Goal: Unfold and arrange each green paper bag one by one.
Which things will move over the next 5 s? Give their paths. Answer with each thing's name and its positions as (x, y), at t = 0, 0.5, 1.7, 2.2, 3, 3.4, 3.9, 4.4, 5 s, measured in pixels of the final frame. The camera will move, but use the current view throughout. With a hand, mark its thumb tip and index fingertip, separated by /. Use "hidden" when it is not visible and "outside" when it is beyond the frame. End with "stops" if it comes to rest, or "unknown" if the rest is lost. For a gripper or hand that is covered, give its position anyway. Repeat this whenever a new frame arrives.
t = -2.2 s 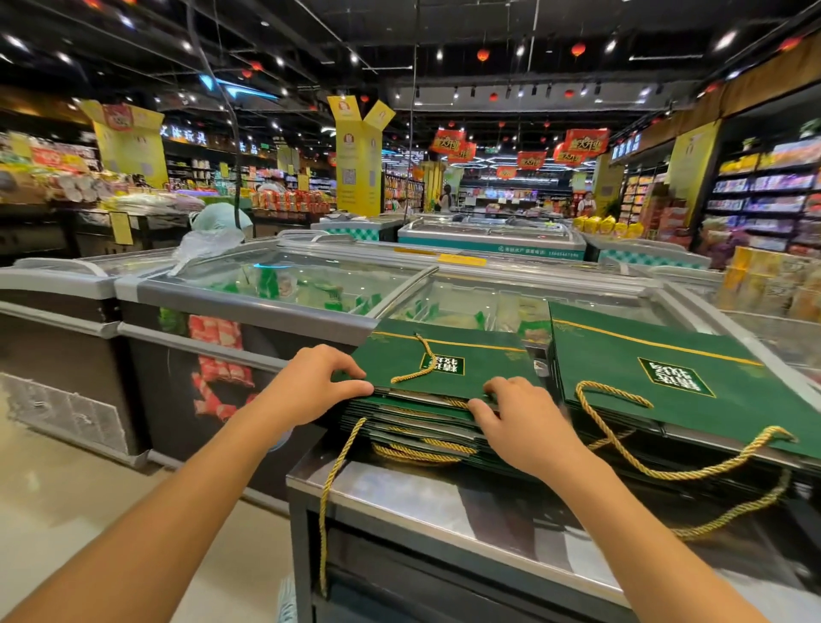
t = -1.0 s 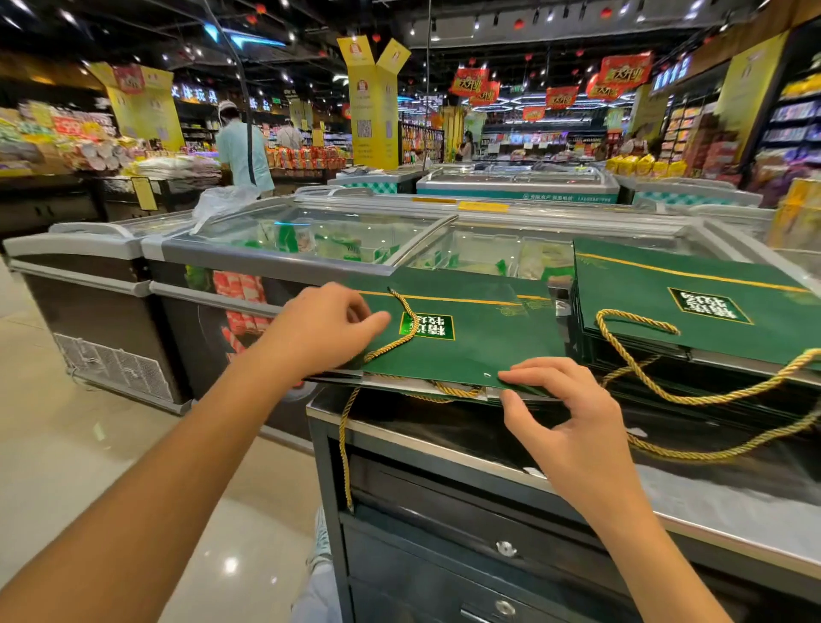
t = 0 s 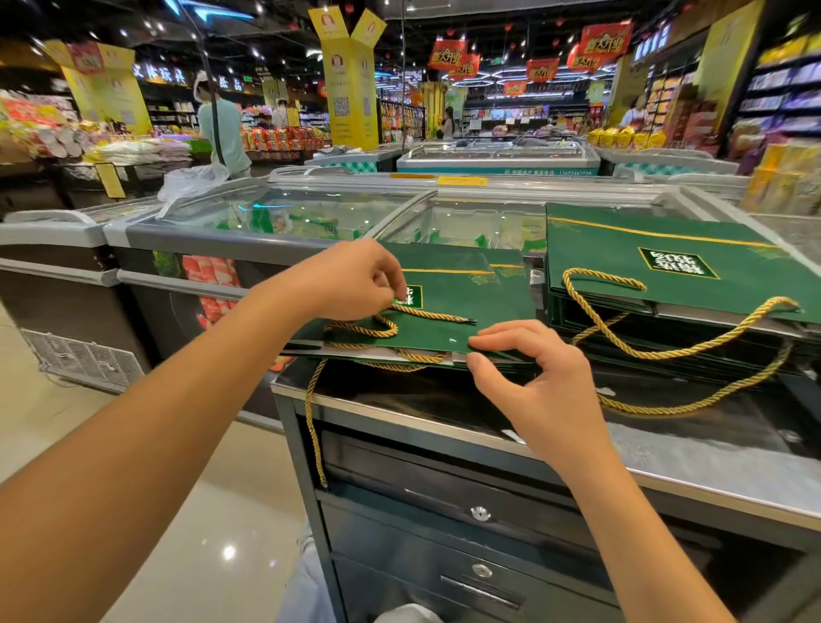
green paper bag with gold rope handles: (408, 295) (387, 295) (376, 304) (377, 301) (376, 306) (387, 302) stops
left hand: (387, 288)/(409, 305) (472, 308)/(490, 301) (446, 316)/(456, 327) (450, 340)/(469, 316) (455, 315)/(471, 315) (463, 305)/(479, 308) (456, 306)/(476, 306) (435, 354)/(458, 315) (384, 292)/(380, 299)
right hand: (474, 359)/(470, 346) (474, 358)/(471, 345) (479, 349)/(473, 346) (485, 344)/(491, 337) (470, 348)/(475, 340) (462, 337)/(471, 339) (484, 361)/(489, 369) (508, 321)/(495, 325) (485, 343)/(464, 337)

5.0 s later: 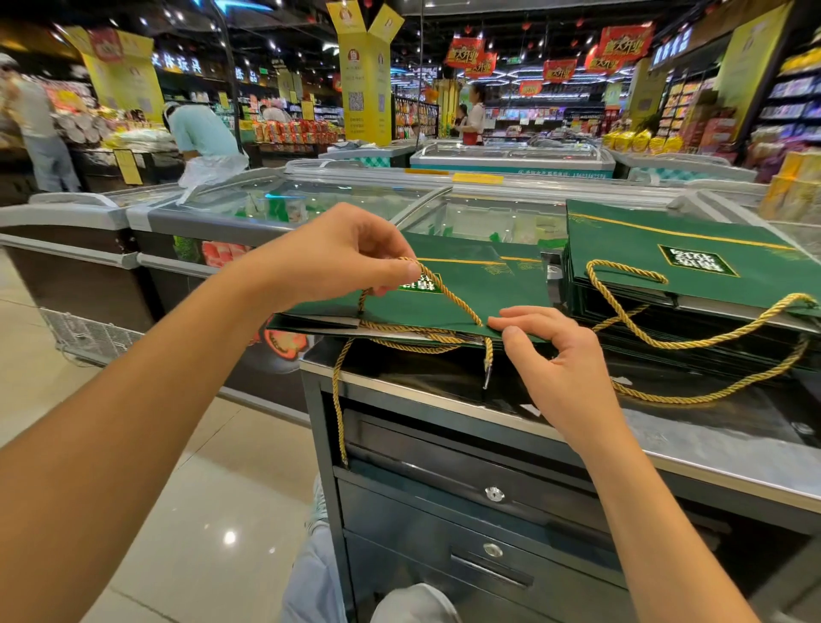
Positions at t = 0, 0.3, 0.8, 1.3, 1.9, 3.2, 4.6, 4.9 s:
green paper bag with gold rope handles: (413, 283) (415, 277) (416, 279) (414, 278) (415, 277) (400, 279) (393, 282) (400, 289)
left hand: (416, 273)/(412, 280) (420, 245)/(415, 253) (395, 184)/(390, 193) (373, 190)/(368, 190) (360, 209)/(353, 203) (278, 299)/(300, 286) (284, 311)/(285, 281) (290, 313)/(280, 287)
right hand: (508, 328)/(488, 321) (508, 326)/(488, 320) (508, 326)/(488, 319) (509, 326)/(489, 320) (508, 327)/(488, 321) (391, 343)/(377, 278) (461, 342)/(464, 372) (485, 324)/(478, 307)

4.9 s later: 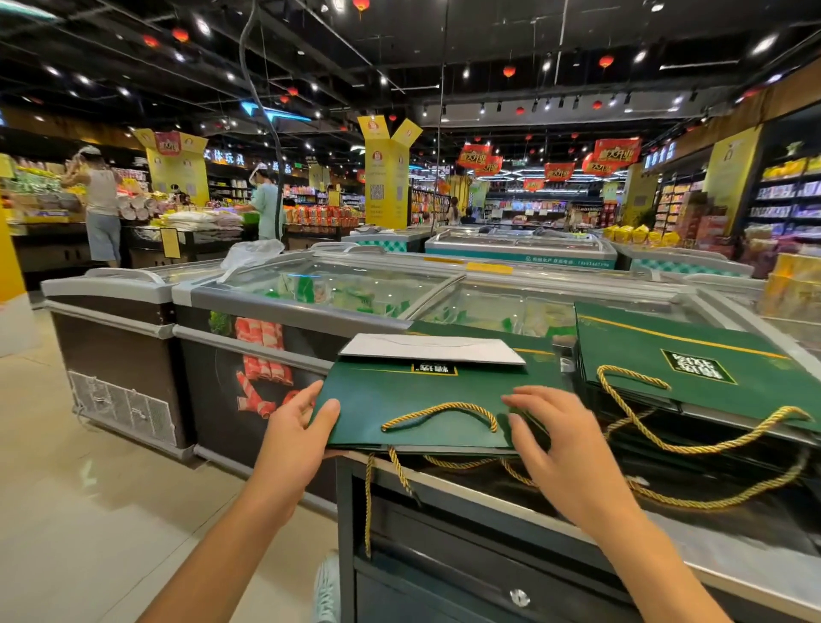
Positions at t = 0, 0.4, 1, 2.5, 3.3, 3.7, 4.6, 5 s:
green paper bag with gold rope handles: (434, 385) (437, 387) (446, 392) (437, 390) (421, 364) (473, 280) (548, 272) (687, 297)
left hand: (335, 403)/(326, 377) (394, 397)/(392, 377) (448, 390)/(448, 396) (331, 372)/(338, 374) (327, 343)/(355, 348) (377, 367)/(381, 359) (440, 349)/(432, 308) (565, 333)/(552, 309)
right hand: (510, 422)/(503, 405) (502, 430)/(491, 407) (507, 432)/(487, 405) (505, 433)/(487, 409) (412, 404)/(396, 340) (528, 252)/(521, 258) (683, 318)/(709, 296) outside

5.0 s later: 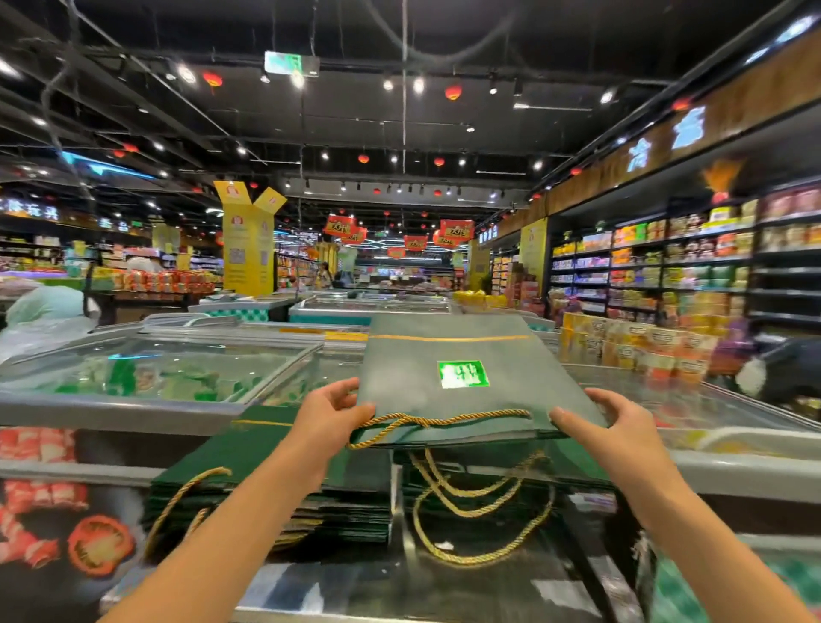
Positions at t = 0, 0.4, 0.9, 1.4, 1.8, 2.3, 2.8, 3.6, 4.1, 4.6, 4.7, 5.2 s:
green paper bag with gold rope handles: (462, 372) (499, 416) (497, 419) (485, 436) (485, 440) (494, 423) stops
green paper bag with gold rope handles: (263, 450) (263, 450) (263, 450) (263, 450) (263, 450) (263, 450) (240, 445) (180, 489) (205, 507) (166, 537) (149, 548) (176, 560)
left hand: (375, 413)/(367, 389) (418, 426)/(403, 410) (471, 393)/(464, 361) (469, 444)/(460, 414) (467, 445)/(458, 419) (309, 434)/(314, 434) (188, 491)/(196, 468) (137, 562)/(124, 499) outside outside (181, 608)/(204, 595) (300, 523)/(303, 513)
right hand: (553, 410)/(578, 387) (578, 441)/(604, 425) (517, 406)/(523, 381) (494, 447)/(502, 419) (489, 453)/(501, 424) (417, 420)/(412, 410) (332, 482)/(343, 455) (346, 527)/(341, 510) (351, 526)/(343, 514) (347, 528)/(334, 510) (342, 533)/(331, 510) (329, 549)/(329, 517)

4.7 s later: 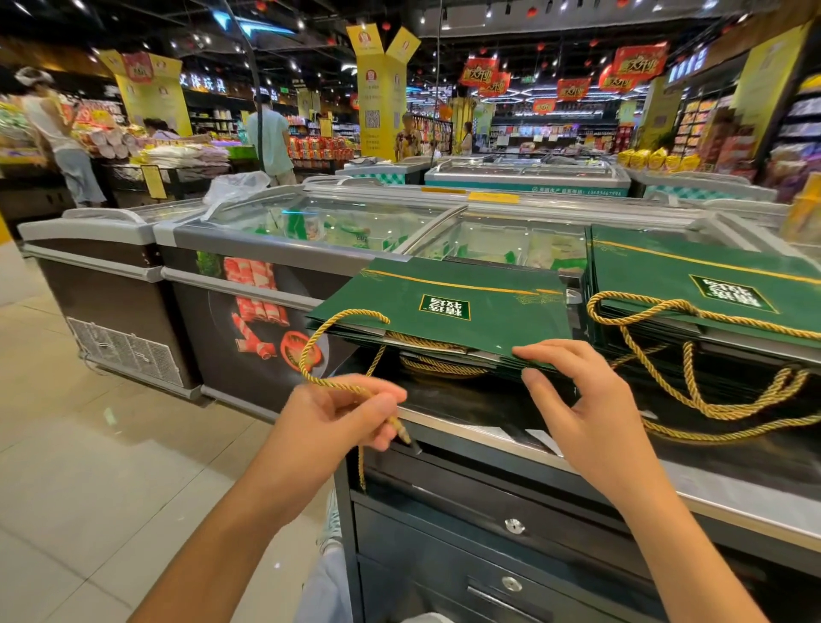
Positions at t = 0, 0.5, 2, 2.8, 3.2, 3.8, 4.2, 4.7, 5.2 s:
green paper bag with gold rope handles: (444, 304) (449, 303) (460, 319) stops
left hand: (387, 403)/(404, 398) (491, 355)/(494, 346) (507, 389)/(502, 381) (512, 371)/(497, 368) (503, 363)/(493, 360) (504, 386)/(494, 387) (505, 389)/(495, 400) (492, 431)/(481, 429) (354, 355)/(368, 378)
right hand: (528, 375)/(516, 351) (526, 386)/(522, 356) (528, 375)/(527, 372) (529, 380)/(519, 376) (523, 392)/(509, 374) (531, 373)/(513, 366) (536, 371)/(522, 362) (528, 383)/(519, 369) (525, 386)/(518, 370)

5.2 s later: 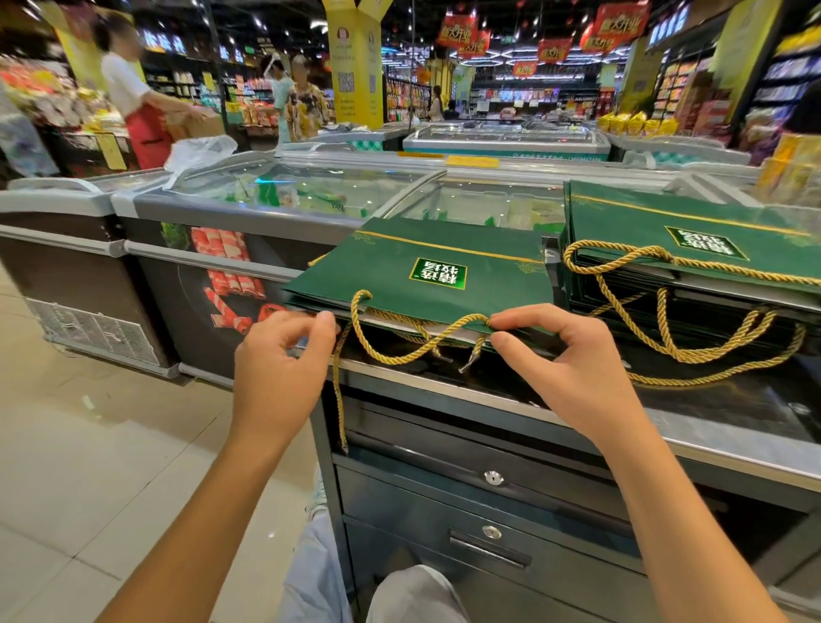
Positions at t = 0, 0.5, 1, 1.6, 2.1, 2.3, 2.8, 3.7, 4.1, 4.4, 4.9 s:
green paper bag with gold rope handles: (437, 270) (436, 269) (432, 271) (426, 272) (430, 275) (432, 274) (438, 265) (439, 125) (390, 217) (366, 278) (397, 286)
left hand: (324, 313)/(340, 337) (334, 290)/(340, 340) (337, 296)/(359, 352) (333, 295)/(364, 341) (333, 294)/(364, 343) (330, 288)/(364, 343) (356, 308)/(367, 343) (384, 286)/(388, 285) (291, 292)/(300, 259) (271, 308)/(288, 284) (287, 299)/(306, 287)
right hand: (500, 338)/(493, 323) (478, 349)/(491, 301) (417, 351)/(414, 341) (428, 179)/(435, 196) (458, 158)/(456, 164) (433, 212)/(443, 181) (414, 292)/(389, 255) (517, 127)/(522, 95) (455, 264)/(459, 250) (483, 293)/(472, 318) (473, 310)/(459, 289)

